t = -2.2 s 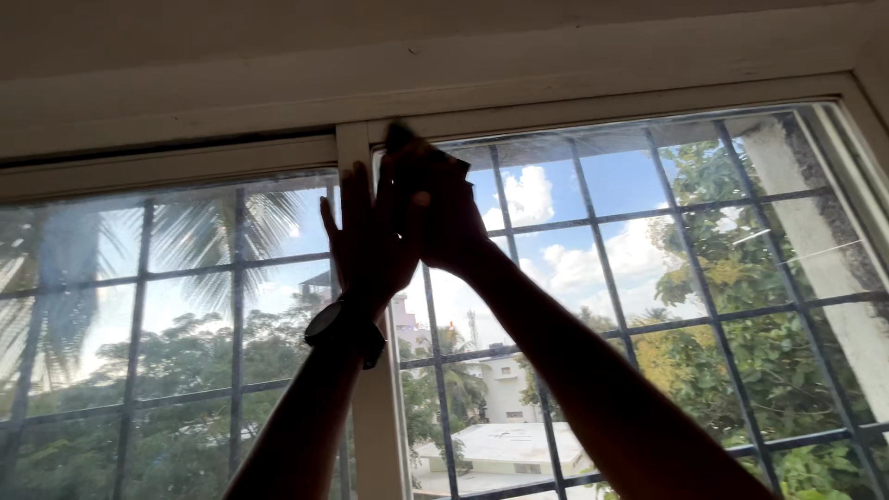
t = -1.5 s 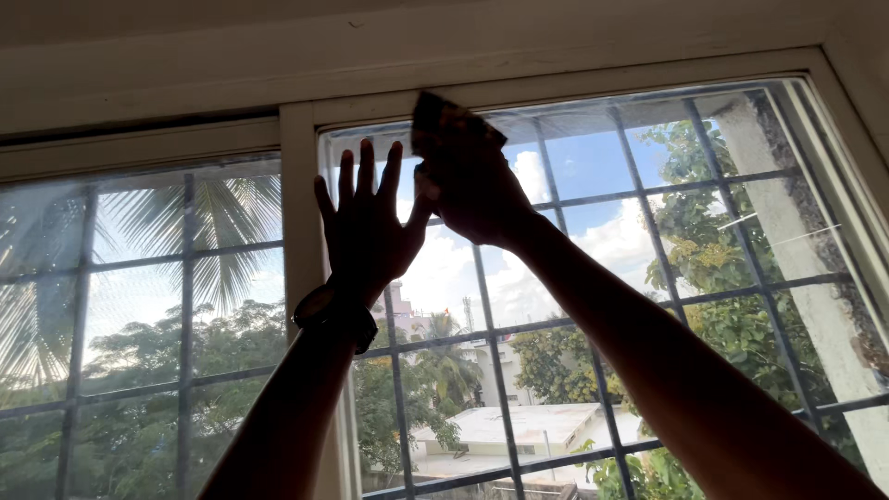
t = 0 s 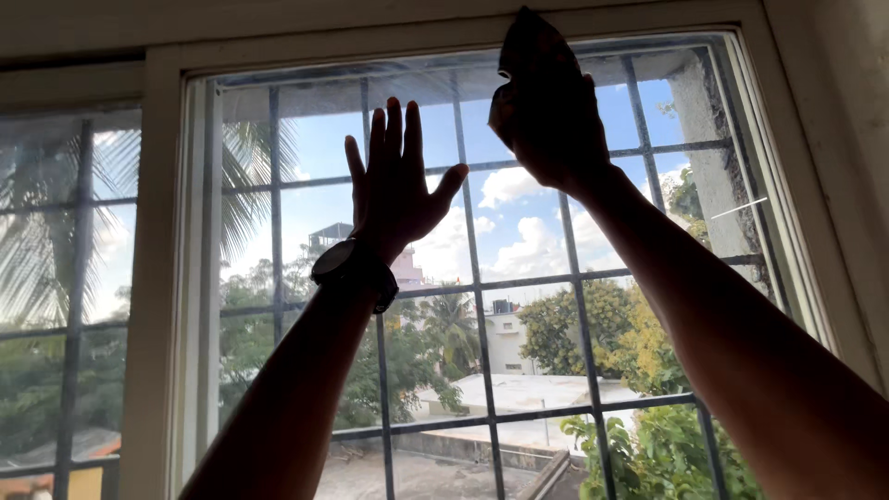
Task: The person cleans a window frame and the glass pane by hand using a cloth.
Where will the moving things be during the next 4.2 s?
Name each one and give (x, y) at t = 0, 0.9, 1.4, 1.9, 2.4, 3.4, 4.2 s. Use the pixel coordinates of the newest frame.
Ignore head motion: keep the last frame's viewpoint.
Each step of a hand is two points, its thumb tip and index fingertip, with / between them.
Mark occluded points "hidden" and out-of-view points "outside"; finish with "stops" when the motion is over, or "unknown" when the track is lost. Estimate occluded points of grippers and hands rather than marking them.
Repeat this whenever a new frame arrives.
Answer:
dark patterned cloth: (535, 72) (553, 92) (599, 94) (661, 85) (583, 111) (241, 111) (304, 127)
left hand: (465, 169)/(408, 103) (397, 172)/(343, 104) (391, 172)/(335, 104) (378, 175)/(325, 107) (333, 199)/(286, 137) (223, 177)/(209, 127) (309, 226)/(264, 155)
right hand: (496, 117)/(502, 73) (523, 114)/(526, 74) (576, 105)/(579, 129) (621, 89)/(636, 102) (568, 127)/(576, 138) (232, 178)/(202, 110) (263, 195)/(275, 119)

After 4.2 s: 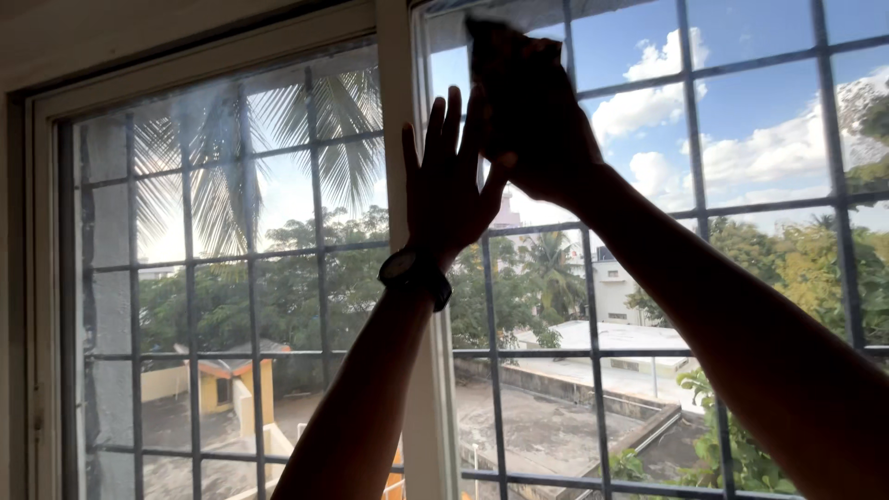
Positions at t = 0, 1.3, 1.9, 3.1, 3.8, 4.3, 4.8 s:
dark patterned cloth: (511, 67) (712, 62) (819, 64) outside (792, 104) (535, 202) (484, 239)
left hand: (512, 162)/(472, 99) (602, 159)/(575, 100) (601, 160)/(576, 98) (579, 160)/(526, 96) (525, 201)/(474, 154) (503, 231)/(464, 169) (494, 253)/(450, 183)
right hand: (472, 136)/(484, 63) (678, 111)/(686, 75) (786, 84)/(782, 34) outside (747, 147)/(769, 68) (517, 248)/(509, 194) (454, 275)/(449, 220)

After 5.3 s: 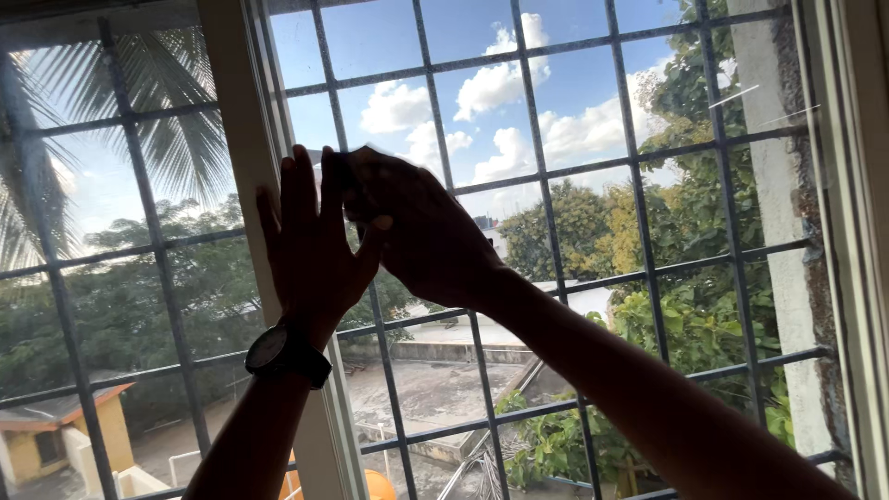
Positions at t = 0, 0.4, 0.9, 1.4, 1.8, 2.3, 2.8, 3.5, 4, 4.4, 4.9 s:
dark patterned cloth: (372, 178) (497, 138) (555, 130) (627, 105) (691, 127) (762, 98) (737, 141) (522, 233) (429, 251) (401, 290) (431, 307)
left hand: (389, 218)/(326, 151) (424, 226)/(351, 164) (416, 220)/(384, 163) (533, 189)/(508, 134) (537, 171)/(510, 114) (581, 162)/(558, 97) (539, 213)/(507, 155) (471, 274)/(403, 222) (442, 285)/(384, 220) (434, 312)/(369, 235) (454, 336)/(418, 256)
right hand: (366, 231)/(345, 181) (485, 189)/(480, 128) (547, 183)/(544, 130) (615, 162)/(625, 100) (699, 176)/(689, 133) (748, 153)/(749, 102) (710, 192)/(725, 136) (526, 289)/(512, 242) (425, 309)/(406, 270) (382, 336)/(366, 285) (415, 360)/(398, 309)

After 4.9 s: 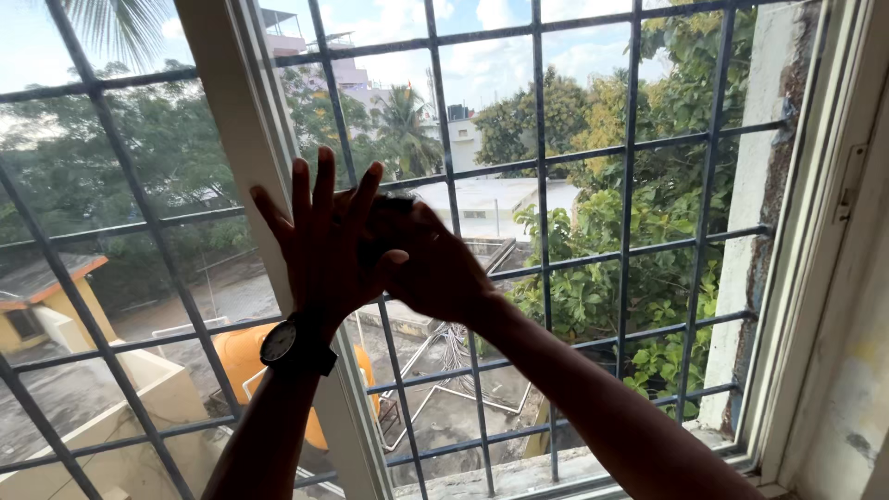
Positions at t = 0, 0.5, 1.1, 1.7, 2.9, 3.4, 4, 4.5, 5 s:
dark patterned cloth: (389, 222) (385, 235) (519, 209) (671, 153) (814, 153) (605, 221) (407, 329) (395, 307) (437, 350)
left hand: (408, 253)/(374, 169) (411, 260)/(365, 174) (511, 260)/(476, 192) (593, 228)/(560, 158) (552, 260)/(529, 203) (472, 301)/(439, 253) (405, 330)/(360, 270) (410, 382)/(355, 300) (436, 386)/(414, 311)
right hand: (372, 272)/(354, 223) (369, 289)/(355, 237) (511, 260)/(508, 217) (637, 198)/(675, 142) (771, 197)/(810, 150) (573, 263)/(602, 218) (397, 374)/(376, 343) (391, 351)/(388, 318) (411, 391)/(400, 365)

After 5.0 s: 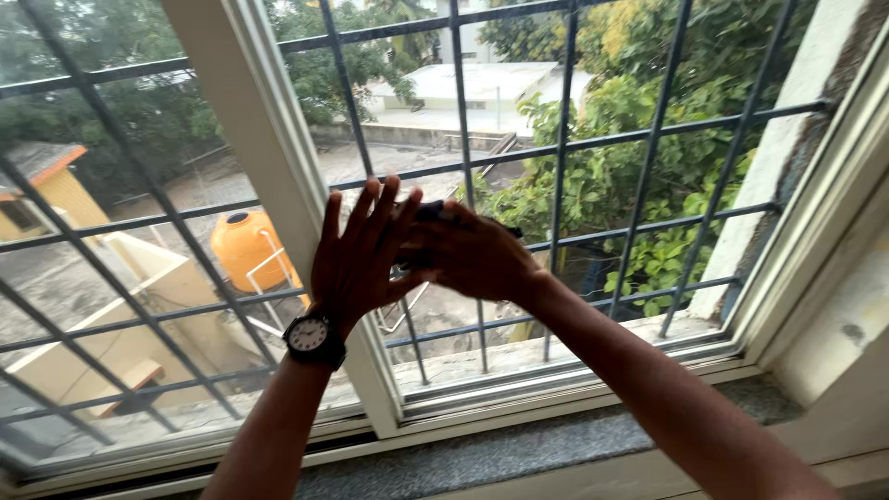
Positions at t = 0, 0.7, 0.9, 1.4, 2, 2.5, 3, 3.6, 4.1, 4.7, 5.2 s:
dark patterned cloth: (438, 229) (633, 143) (592, 195) (696, 166) (801, 153) (755, 191) (455, 299) (441, 313) (511, 286) (583, 277) (679, 247)
left hand: (435, 270)/(410, 191) (511, 240)/(487, 172) (549, 228)/(532, 161) (551, 216)/(538, 154) (540, 218)/(532, 156) (519, 235)/(489, 177) (426, 326)/(380, 263) (454, 342)/(422, 283) (501, 331)/(474, 276) (516, 299)/(499, 259) (512, 300)/(500, 260)
right hand: (408, 272)/(396, 244) (596, 199)/(612, 164) (589, 223)/(580, 204) (664, 217)/(663, 175) (751, 194)/(777, 160) (717, 204)/(768, 187) (459, 311)/(442, 300) (423, 329)/(408, 309) (486, 322)/(485, 300) (574, 295)/(580, 263) (643, 285)/(657, 244)

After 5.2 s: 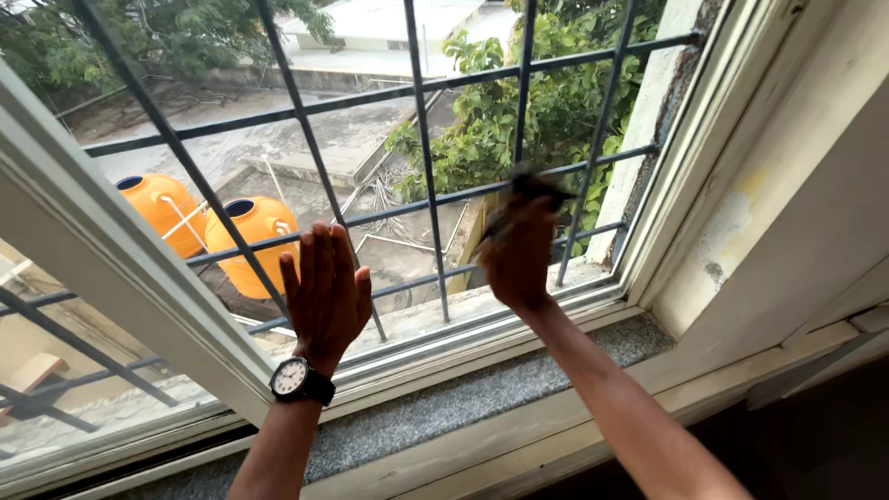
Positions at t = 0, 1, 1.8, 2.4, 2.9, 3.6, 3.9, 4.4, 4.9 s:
dark patterned cloth: (528, 204) (583, 194) (570, 201) (408, 254) (298, 332) (450, 271) (462, 272) (512, 270) (569, 256)
left hand: (364, 273)/(343, 232) (494, 243)/(502, 197) (493, 255)/(491, 209) (304, 279)/(247, 244) (278, 350)/(210, 310) (377, 357)/(353, 314) (428, 340)/(416, 297) (481, 321)/(471, 277) (488, 296)/(471, 260)
right hand: (496, 246)/(507, 202) (575, 208)/(597, 182) (557, 221)/(580, 193) (403, 278)/(406, 243) (304, 360)/(284, 342) (403, 304)/(429, 279) (434, 306)/(445, 276) (471, 296)/(495, 271) (547, 272)/(566, 249)

